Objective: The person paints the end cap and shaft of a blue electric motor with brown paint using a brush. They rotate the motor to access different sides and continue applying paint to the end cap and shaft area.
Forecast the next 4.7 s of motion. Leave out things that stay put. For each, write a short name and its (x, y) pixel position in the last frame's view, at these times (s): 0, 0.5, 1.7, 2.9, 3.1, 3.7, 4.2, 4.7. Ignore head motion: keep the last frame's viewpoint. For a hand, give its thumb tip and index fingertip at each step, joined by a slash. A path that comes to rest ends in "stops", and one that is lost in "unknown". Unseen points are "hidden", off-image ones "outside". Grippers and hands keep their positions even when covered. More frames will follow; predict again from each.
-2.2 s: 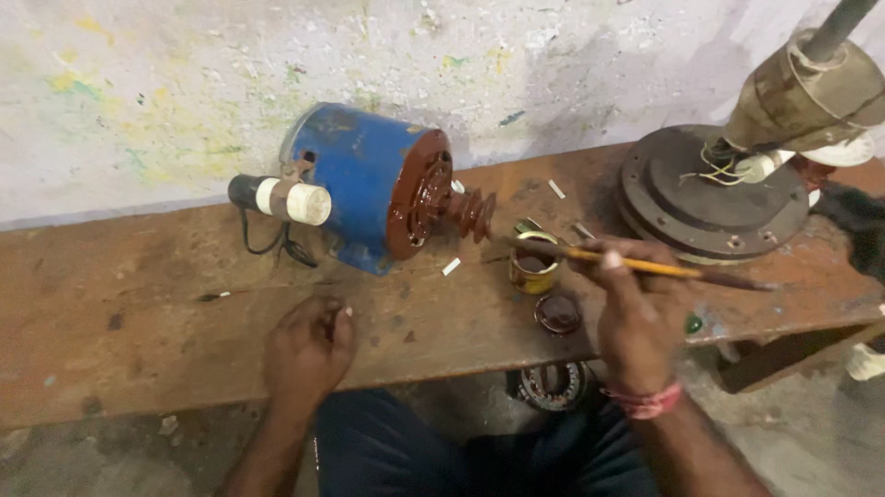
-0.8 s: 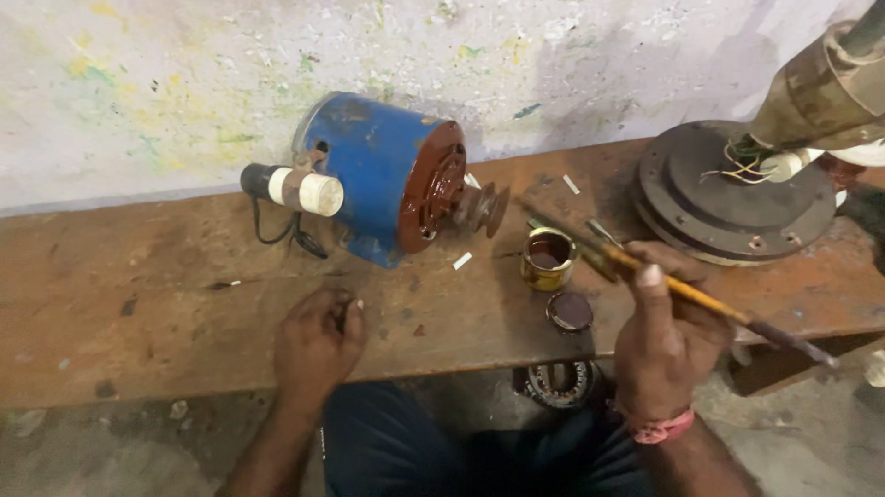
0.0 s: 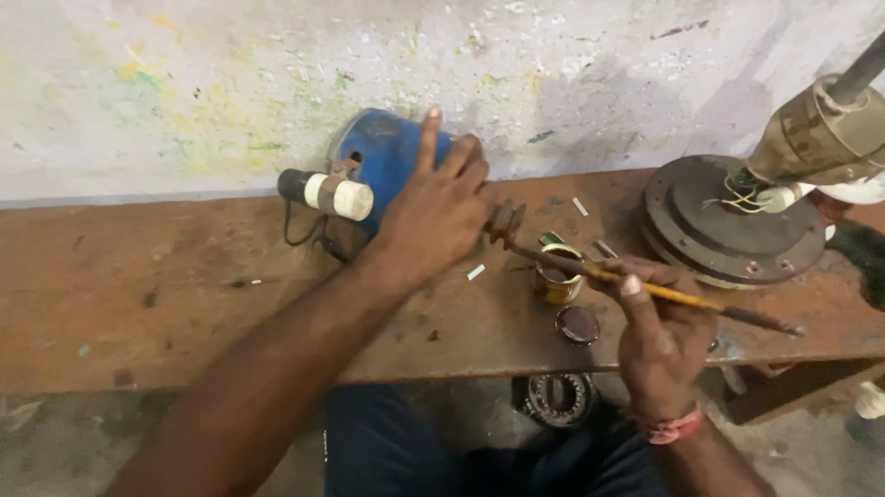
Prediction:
paintbrush with orange handle: (653, 290) (613, 172) (624, 237) (554, 98) (542, 104) (494, 79) (533, 96) (582, 84)
left hand: (476, 210)/(478, 190) (475, 208)/(473, 203) (471, 211)/(472, 208) (474, 209)/(477, 210) (473, 210)/(478, 211) (472, 213)/(478, 208) (467, 216)/(466, 215) (470, 212)/(476, 208)
right hand: (634, 280)/(628, 272) (567, 181)/(574, 187) (573, 229)/(577, 233) (535, 101)/(544, 109) (518, 121)/(540, 129) (482, 99)/(504, 93) (496, 108)/(522, 105) (556, 78)/(575, 86)

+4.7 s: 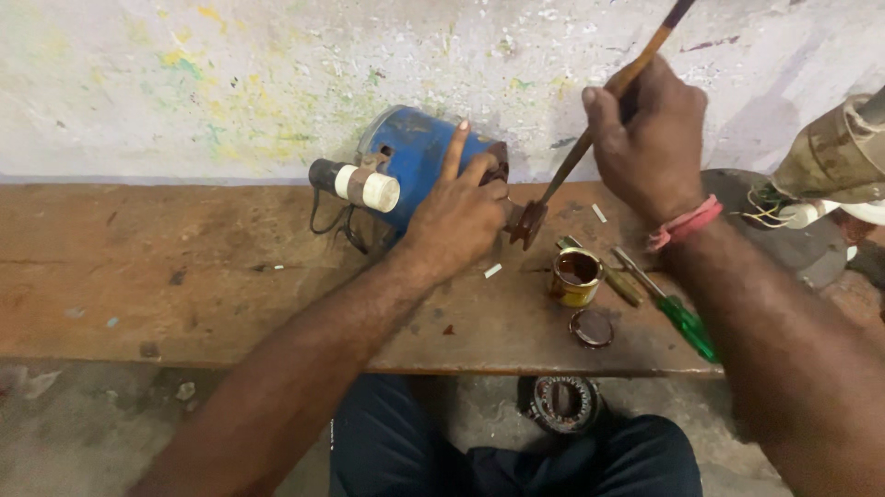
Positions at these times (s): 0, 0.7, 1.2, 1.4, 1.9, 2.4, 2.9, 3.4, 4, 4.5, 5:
paintbrush with orange handle: (615, 97) (629, 134) (593, 246) (754, 217) (685, 249) (756, 261) (763, 256) (767, 266) (764, 276) (694, 170) (616, 116)
left hand: (493, 215)/(498, 211) (500, 209)/(507, 210) (508, 193)/(502, 196) (506, 207)/(502, 203) (506, 233)/(505, 215) (503, 251)/(501, 233) (497, 264)/(502, 223) (511, 273)/(498, 228) (512, 293)/(498, 225) stops
right hand: (590, 89)/(608, 97) (578, 141)/(607, 143) (541, 245)/(561, 243) (723, 203)/(720, 213) (646, 249)/(660, 245) (711, 253)/(721, 252) (744, 245)/(751, 247) (777, 255)/(756, 274) (769, 267)/(752, 275) (632, 167)/(635, 175) (561, 129)/(585, 139)

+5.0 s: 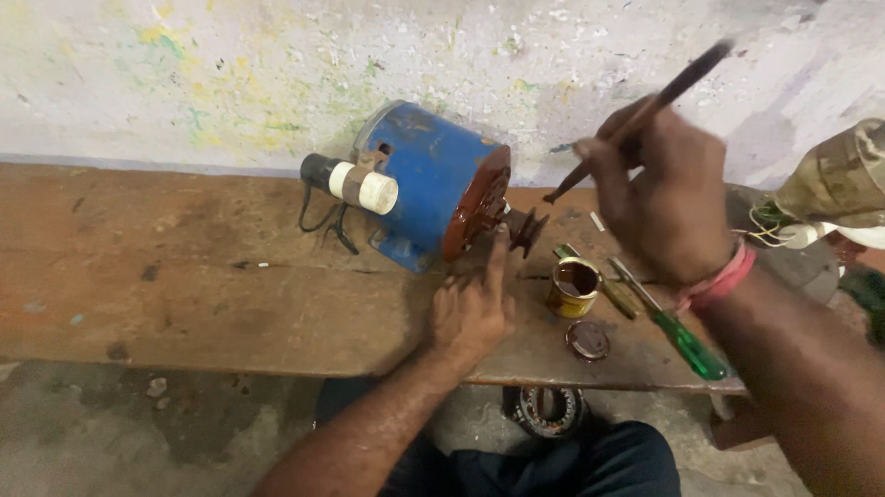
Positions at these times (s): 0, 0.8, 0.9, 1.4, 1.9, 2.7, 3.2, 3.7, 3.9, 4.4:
paintbrush with orange handle: (636, 121) (599, 101) (612, 78) (613, 86) (623, 111) (465, 344) (480, 301) (604, 130) (638, 105) (638, 109)
left hand: (506, 299)/(494, 226) (501, 296)/(494, 226) (504, 298)/(495, 227) (506, 299)/(496, 227) (509, 306)/(494, 225) (391, 286)/(370, 248) (392, 286)/(372, 246) (396, 285)/(383, 248) (398, 286)/(386, 249) (400, 288)/(390, 250)
right hand: (577, 131)/(601, 143) (570, 89)/(589, 93) (574, 75)/(591, 80) (586, 78)/(600, 87) (562, 123)/(588, 126) (471, 343)/(476, 332) (493, 311)/(474, 283) (551, 140)/(576, 140) (582, 118)/(600, 117) (594, 106)/(611, 113)

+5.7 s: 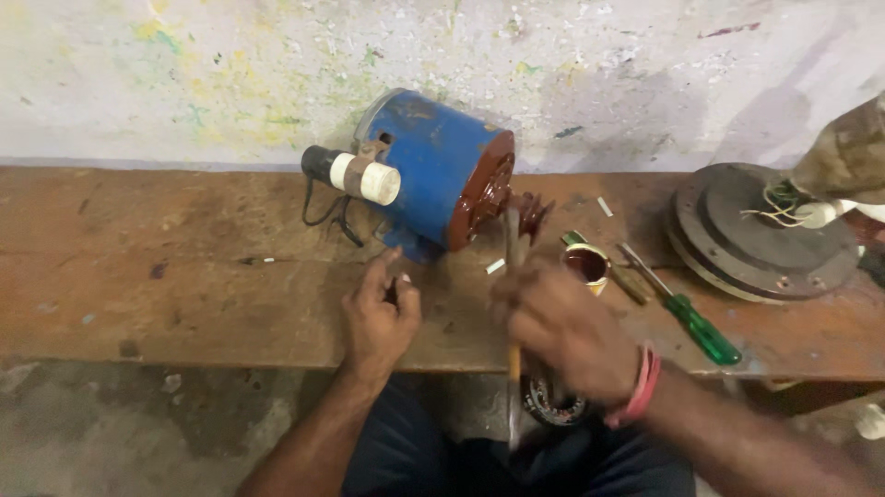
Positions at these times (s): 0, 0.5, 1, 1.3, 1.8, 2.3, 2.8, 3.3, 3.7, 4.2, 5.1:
paintbrush with orange handle: (513, 329) (656, 137) (655, 125) (654, 136) (633, 143) (649, 160) (650, 207) (617, 267) (538, 332) (613, 237) (646, 145)
right hand: (517, 336)/(503, 308) (613, 141)/(619, 133) (633, 121)/(633, 117) (624, 129)/(630, 131) (620, 129)/(622, 139) (642, 147)/(638, 154) (618, 195)/(624, 202) (567, 261)/(563, 250) (531, 329)/(528, 309) (585, 228)/(585, 223) (603, 128)/(600, 160)

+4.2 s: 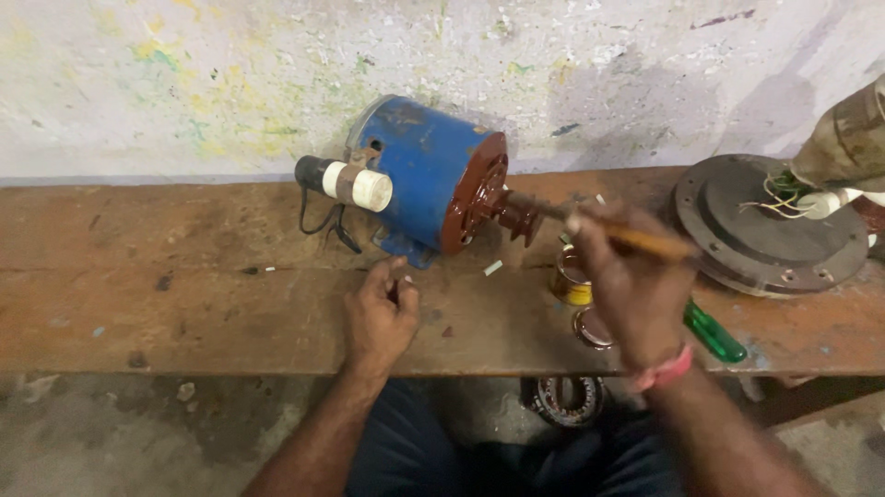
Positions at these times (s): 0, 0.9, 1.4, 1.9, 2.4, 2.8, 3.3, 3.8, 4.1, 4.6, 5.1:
paintbrush with orange handle: (608, 231) (642, 134) (667, 249) (579, 321) (518, 349) (533, 350) (531, 348) (550, 348) (545, 342) (557, 325) (541, 326)
right hand: (579, 223)/(579, 217) (597, 119)/(596, 152) (622, 226)/(628, 219) (550, 300)/(549, 292) (506, 338)/(501, 324) (508, 320)/(507, 313) (510, 325)/(510, 317) (521, 310)/(526, 305) (515, 310)/(516, 304) (525, 303)/(526, 295) (512, 294)/(515, 287)

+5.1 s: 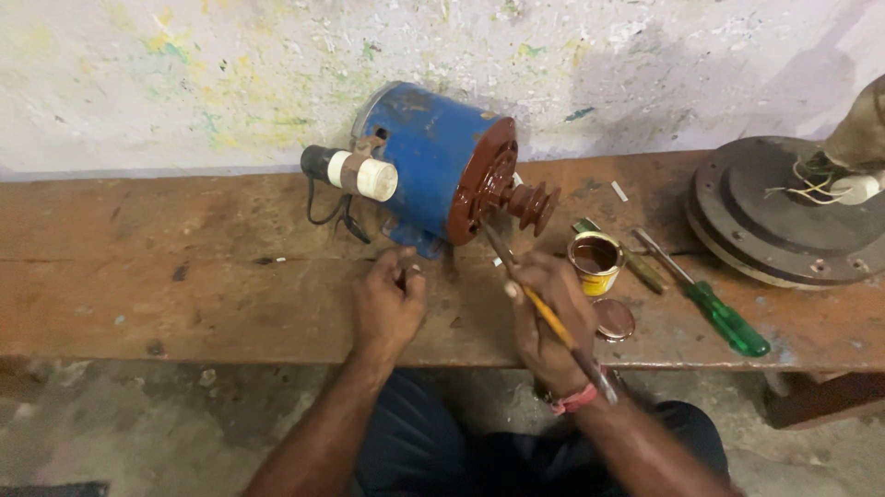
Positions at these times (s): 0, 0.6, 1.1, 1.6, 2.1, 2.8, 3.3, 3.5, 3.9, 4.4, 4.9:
paintbrush with orange handle: (546, 313) (574, 315) (583, 281) (603, 261) (781, 296) (684, 243) (680, 237) (684, 235) (771, 233) (772, 246) (804, 286)
right hand: (516, 281)/(519, 274) (531, 281)/(535, 272) (532, 261)/(535, 252) (535, 249)/(538, 242) (777, 302)/(784, 286) (635, 253)/(635, 238) (638, 247)/(641, 237) (642, 247)/(644, 235) (712, 236)/(721, 229) (748, 242)/(754, 240) (793, 272)/(766, 280)

